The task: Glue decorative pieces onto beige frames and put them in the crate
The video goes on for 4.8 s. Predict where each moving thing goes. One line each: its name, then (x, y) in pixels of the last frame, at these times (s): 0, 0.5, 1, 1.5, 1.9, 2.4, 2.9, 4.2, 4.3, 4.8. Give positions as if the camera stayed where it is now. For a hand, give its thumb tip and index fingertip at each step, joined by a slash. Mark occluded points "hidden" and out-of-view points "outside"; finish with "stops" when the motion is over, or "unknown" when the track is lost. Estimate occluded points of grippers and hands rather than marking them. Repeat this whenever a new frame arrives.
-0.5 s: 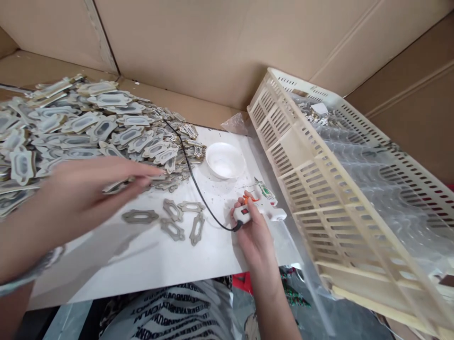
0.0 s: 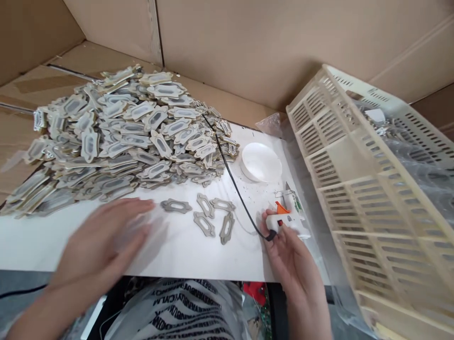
beige ornate frame: (176, 206) (176, 206) (176, 206) (176, 206) (176, 206) (176, 206) (176, 206) (176, 206) (176, 218) (186, 221)
clear plastic film pieces: hidden hidden hidden hidden hidden (258, 151) (250, 147) hidden hidden hidden
left hand: (153, 239)/(163, 213) (193, 267)/(201, 233) (211, 241)/(214, 209) (208, 244)/(213, 209) (199, 239)/(208, 213) (192, 235)/(199, 215) (161, 251)/(174, 251) (162, 239)/(157, 205) (170, 240)/(164, 203) (168, 231)/(175, 212)
right hand: (279, 219)/(277, 214) (295, 249)/(287, 235) (281, 164)/(271, 159) (254, 170)/(247, 157) (256, 161)/(248, 157) (263, 150)/(257, 151) (252, 141)/(255, 141) (198, 213)/(192, 210) (195, 230)/(184, 221) (201, 251)/(192, 229)

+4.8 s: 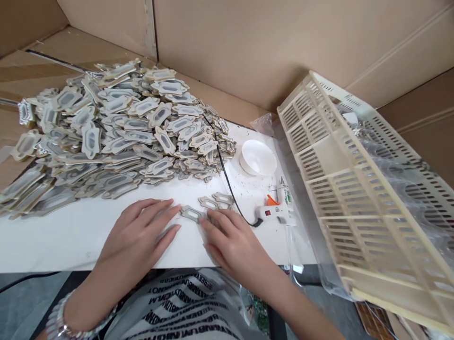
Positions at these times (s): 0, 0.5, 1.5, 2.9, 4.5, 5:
left hand: (175, 225)/(181, 207) (163, 223)/(173, 215) (147, 221)/(155, 210) (145, 224)/(155, 209) unknown
right hand: (208, 242)/(198, 222) (178, 244)/(177, 221) (204, 219)/(196, 222) (263, 200)/(261, 189) (266, 238)/(260, 234) (264, 236)/(259, 227)

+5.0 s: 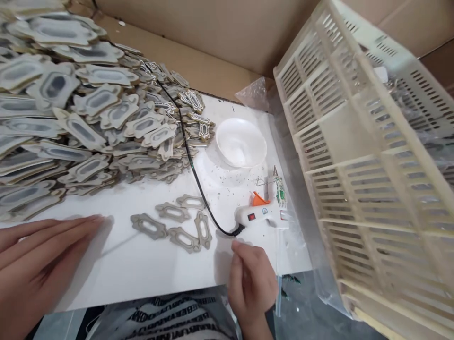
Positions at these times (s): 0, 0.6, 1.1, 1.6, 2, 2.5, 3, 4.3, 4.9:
beige ornate frame: (184, 239) (184, 239) hidden hidden hidden hidden (182, 241) (184, 244) (166, 252)
beige ornate frame: (203, 230) (203, 230) (203, 230) (203, 230) (203, 230) (203, 230) (203, 230) (203, 230) (181, 238)
clear plastic film pieces: hidden (146, 280) (130, 261) (95, 245) (95, 244) (122, 265) (128, 247) stops
right hand: (239, 254)/(230, 246) (169, 276)/(154, 273) (151, 261)/(144, 268) (154, 240)/(142, 243) (151, 240)/(140, 240) (123, 280)/(117, 271) (199, 248)/(186, 253) (195, 255)/(190, 242) (175, 269)/(173, 251)

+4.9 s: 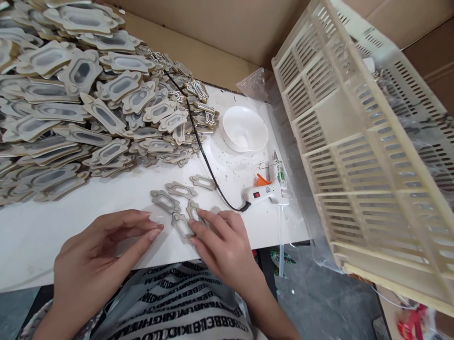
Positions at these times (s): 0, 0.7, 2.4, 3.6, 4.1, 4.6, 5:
beige ornate frame: (203, 182) (203, 182) (203, 182) (203, 182) (203, 182) (201, 184) (202, 204)
clear plastic film pieces: (155, 216) (161, 228) (139, 220) hidden hidden hidden hidden
left hand: (153, 231)/(144, 217) (163, 239)/(153, 236) (133, 228)/(132, 229) unknown
right hand: (194, 237)/(191, 223) (193, 233)/(181, 229) (198, 236)/(195, 224) (183, 185)/(188, 203) (183, 187)/(189, 202) (208, 189)/(205, 179) (206, 210)/(207, 204)

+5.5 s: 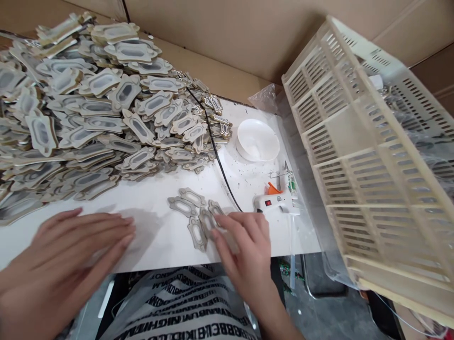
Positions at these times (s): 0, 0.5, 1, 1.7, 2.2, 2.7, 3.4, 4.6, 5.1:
white hot glue gun: (281, 199) (281, 199) (281, 199) (281, 199) (281, 199) (281, 199) (300, 196) (415, 144) (369, 155)
left hand: (124, 239)/(134, 233) (172, 241)/(183, 236) (168, 237)/(180, 235) (168, 236)/(182, 233) (220, 216)/(227, 215) (235, 208)/(235, 209) (275, 198)/(282, 192) (190, 236)/(203, 235) (199, 233)/(201, 240)
right hand: (217, 229)/(213, 219) (231, 225)/(222, 227) (229, 216)/(220, 217) (227, 224)/(223, 212) (273, 238)/(269, 228) (278, 240)/(273, 232) (271, 264)/(265, 260) (331, 167)/(318, 158) (302, 169)/(292, 154)

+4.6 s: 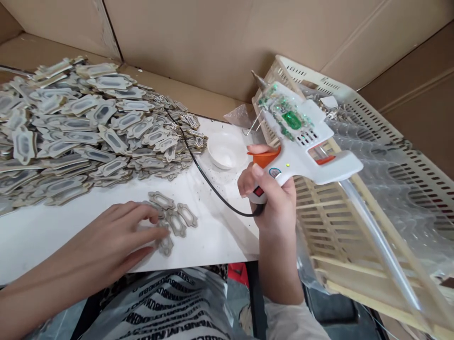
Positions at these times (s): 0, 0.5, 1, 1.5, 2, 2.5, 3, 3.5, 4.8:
white hot glue gun: (298, 146) (286, 158) (247, 171) (210, 205) (205, 207) (207, 207) (211, 207) (212, 206) (233, 179)
beige ornate frame: (163, 241) (164, 245) (159, 205) (154, 161) (155, 166) (155, 167) (155, 166) (155, 165) (193, 191)
left hand: (150, 238)/(167, 239) (162, 236)/(166, 244) unknown
right hand: (251, 167)/(246, 161) (242, 172)/(238, 160) (222, 180)/(220, 176) (202, 195)/(197, 192) (199, 195)/(192, 195) (199, 197)/(192, 195) (202, 200)/(194, 199) (202, 199)/(196, 200) (195, 190)/(200, 185)

